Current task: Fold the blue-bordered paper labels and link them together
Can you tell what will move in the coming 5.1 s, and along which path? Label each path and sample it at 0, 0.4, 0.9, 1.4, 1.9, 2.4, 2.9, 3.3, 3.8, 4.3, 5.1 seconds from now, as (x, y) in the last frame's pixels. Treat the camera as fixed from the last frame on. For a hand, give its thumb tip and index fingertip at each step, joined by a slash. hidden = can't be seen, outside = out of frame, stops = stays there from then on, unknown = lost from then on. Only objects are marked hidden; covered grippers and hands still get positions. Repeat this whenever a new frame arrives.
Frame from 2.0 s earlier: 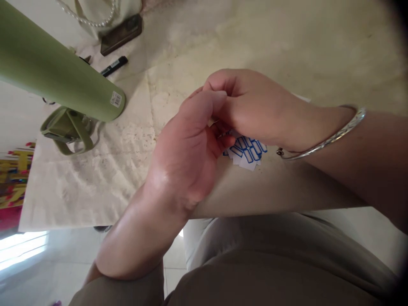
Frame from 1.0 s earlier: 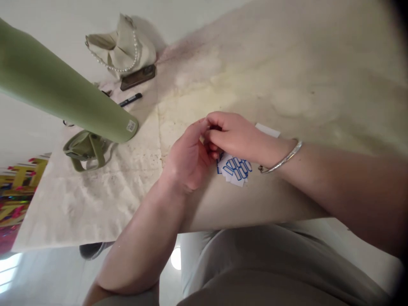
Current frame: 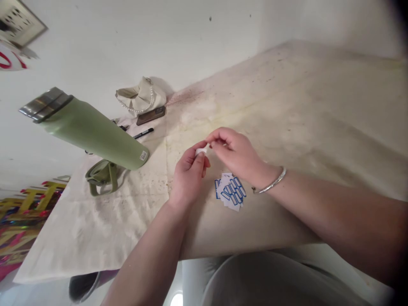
small folded paper label: (202, 150) (198, 154) (193, 152) (189, 155) (191, 155) (193, 155) (193, 155) (196, 153) hidden hidden (211, 160)
left hand: (205, 153)/(209, 145) (205, 151)/(212, 158) (199, 150)/(206, 153) (195, 153)/(195, 150) (197, 153)/(197, 150) (198, 152)/(198, 151) (199, 153)/(200, 151) (202, 152)/(204, 153) unknown
right hand: (215, 144)/(208, 144) (224, 138)/(222, 135) (220, 150)/(220, 149) (214, 189)/(211, 180) (216, 196)/(214, 187) (220, 190)/(220, 191) (208, 181)/(212, 181) (202, 176)/(208, 176) (203, 176)/(207, 178) (207, 179)/(208, 180) (208, 181)/(209, 183)

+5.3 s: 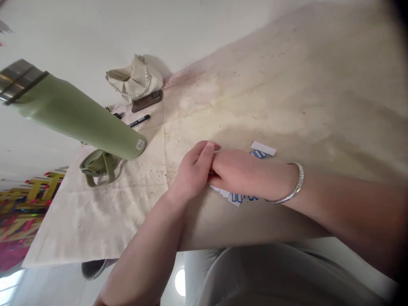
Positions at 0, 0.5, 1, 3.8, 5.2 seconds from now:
left hand: (212, 143)/(222, 150) (213, 144)/(223, 151) (214, 145)/(222, 152) (224, 159)/(227, 161) (223, 155)/(226, 158)

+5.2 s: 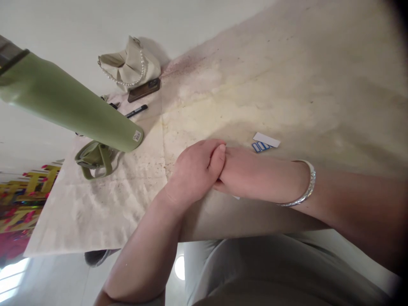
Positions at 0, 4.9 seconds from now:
left hand: (224, 146)/(227, 150) (231, 159)/(228, 157)

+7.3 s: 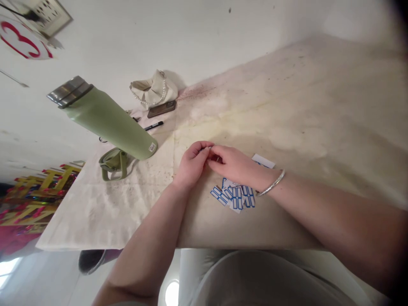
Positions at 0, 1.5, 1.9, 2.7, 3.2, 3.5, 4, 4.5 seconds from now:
left hand: (210, 150)/(214, 147) (217, 158)/(221, 153) (216, 160)/(222, 153) (215, 160)/(223, 154) (212, 163)/(221, 155) (212, 163)/(221, 155) (210, 163)/(220, 159) (211, 164)/(219, 162)
right hand: (209, 161)/(208, 162) (205, 154)/(203, 161) (205, 156)/(203, 162) (206, 158)/(205, 162) (208, 161)/(206, 164) (207, 162)/(206, 166) (208, 163)/(207, 168) (209, 162)/(208, 171)

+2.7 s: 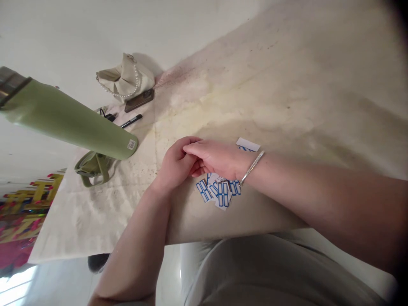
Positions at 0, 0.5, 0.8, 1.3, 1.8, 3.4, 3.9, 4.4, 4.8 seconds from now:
left hand: (195, 152)/(204, 144) (193, 155)/(202, 145) (193, 155)/(202, 145) (190, 156)/(201, 150) (192, 157)/(200, 153) (195, 161)/(197, 157) (196, 164)/(199, 160) (196, 159)/(202, 155) (196, 158)/(202, 154)
right hand: (184, 151)/(183, 156) (186, 154)/(184, 158) (186, 156)/(184, 160) (187, 156)/(185, 162) (187, 155)/(186, 166) (182, 157)/(190, 177) (183, 160)/(191, 180) unknown

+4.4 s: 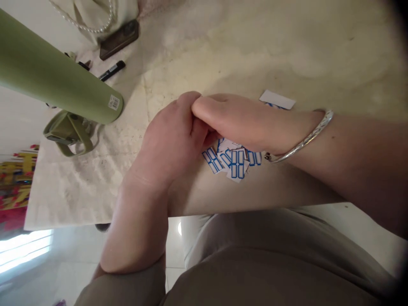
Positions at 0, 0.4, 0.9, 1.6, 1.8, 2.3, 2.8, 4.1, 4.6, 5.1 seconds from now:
left hand: (204, 114)/(211, 112) (204, 114)/(212, 110) (204, 113)/(212, 111) (201, 121)/(204, 116) (201, 122)/(204, 115) (198, 129)/(202, 128) (198, 128)/(203, 125) (199, 132)/(198, 121) (207, 135)/(204, 130) (200, 132)/(206, 115)

